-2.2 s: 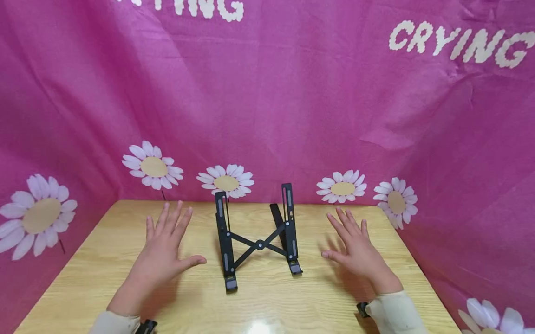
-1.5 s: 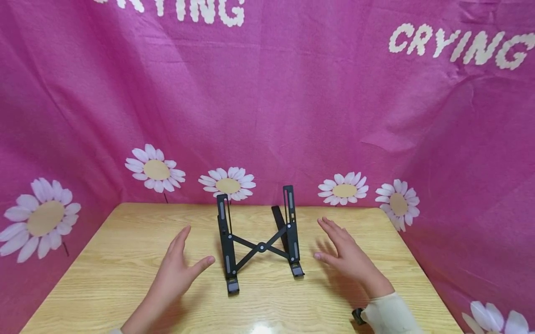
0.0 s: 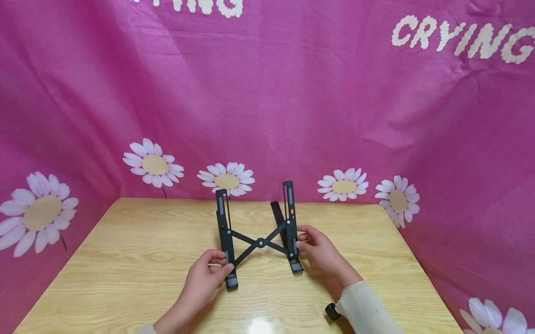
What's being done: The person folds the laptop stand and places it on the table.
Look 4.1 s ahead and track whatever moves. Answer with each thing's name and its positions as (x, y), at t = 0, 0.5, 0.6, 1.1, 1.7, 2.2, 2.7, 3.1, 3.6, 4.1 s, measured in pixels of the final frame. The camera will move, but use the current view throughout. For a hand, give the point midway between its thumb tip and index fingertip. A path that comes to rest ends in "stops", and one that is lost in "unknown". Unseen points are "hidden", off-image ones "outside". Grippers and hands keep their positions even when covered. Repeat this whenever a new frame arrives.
left hand: (235, 257) (231, 251) (229, 246) (231, 245) (232, 243) (231, 239) (232, 238) (234, 238) (238, 239) (245, 240)
right hand: (297, 232) (297, 230) (297, 229) (296, 230) (297, 235) (296, 238) (293, 239) (291, 239) (288, 240) (285, 239)

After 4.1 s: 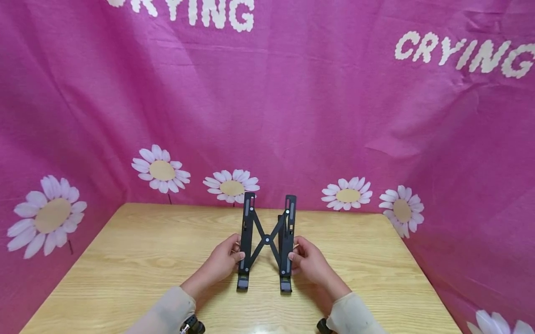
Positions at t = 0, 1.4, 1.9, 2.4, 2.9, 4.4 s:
left hand: (249, 246) (260, 246) (266, 247) (267, 247) (267, 247) (263, 271)
right hand: (290, 246) (284, 246) (282, 246) (276, 247) (278, 247) (286, 203)

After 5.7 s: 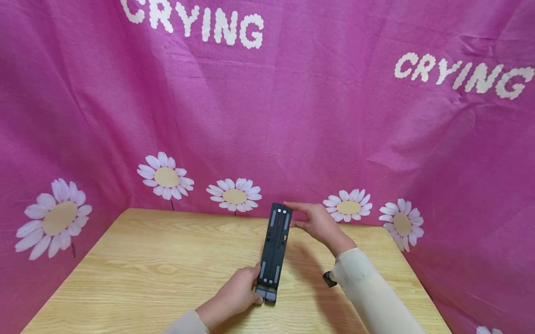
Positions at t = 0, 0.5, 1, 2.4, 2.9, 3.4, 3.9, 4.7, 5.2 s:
black folding laptop stand: (275, 249) (277, 249) (280, 249) (283, 252) (286, 253) (286, 255) stops
right hand: (289, 213) (293, 214) (299, 214) (303, 215) (307, 219) (306, 216) (309, 224) stops

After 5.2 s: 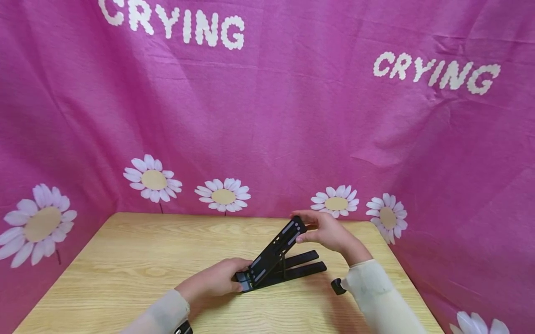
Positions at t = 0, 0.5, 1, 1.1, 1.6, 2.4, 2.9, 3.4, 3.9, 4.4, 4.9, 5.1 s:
black folding laptop stand: (274, 255) (263, 255) (252, 255) (252, 254) (253, 255) (259, 267) (260, 268) (261, 268) (263, 268) stops
left hand: (253, 270) (243, 268) (232, 268) (231, 268) (241, 250) (280, 221) stops
right hand: (295, 224) (284, 223) (273, 224) (272, 222) (281, 222) (300, 250) (303, 256) (302, 256) (302, 259) (303, 262) stops

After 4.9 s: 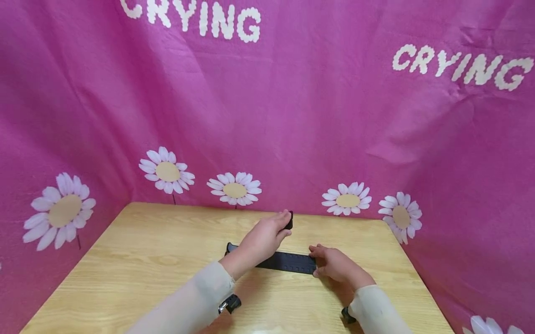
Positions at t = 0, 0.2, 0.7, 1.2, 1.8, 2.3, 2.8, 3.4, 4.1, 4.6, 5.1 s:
right hand: (312, 260) (312, 260) (313, 267) (312, 272) (310, 267) (306, 269) (306, 271) (305, 274) (300, 275) (295, 275) (292, 274)

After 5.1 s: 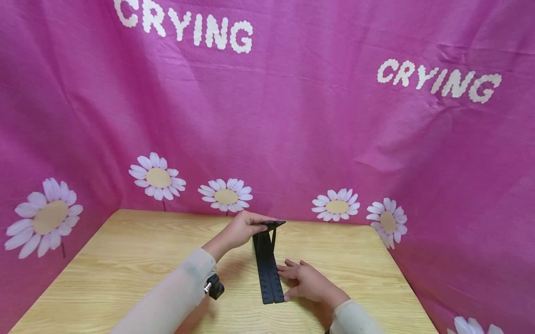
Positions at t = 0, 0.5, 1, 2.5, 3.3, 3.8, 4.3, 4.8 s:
left hand: (276, 222) (273, 221) (271, 221) (263, 237) (263, 242) (263, 239) stops
right hand: (283, 279) (278, 281) (278, 278) (275, 239) stops

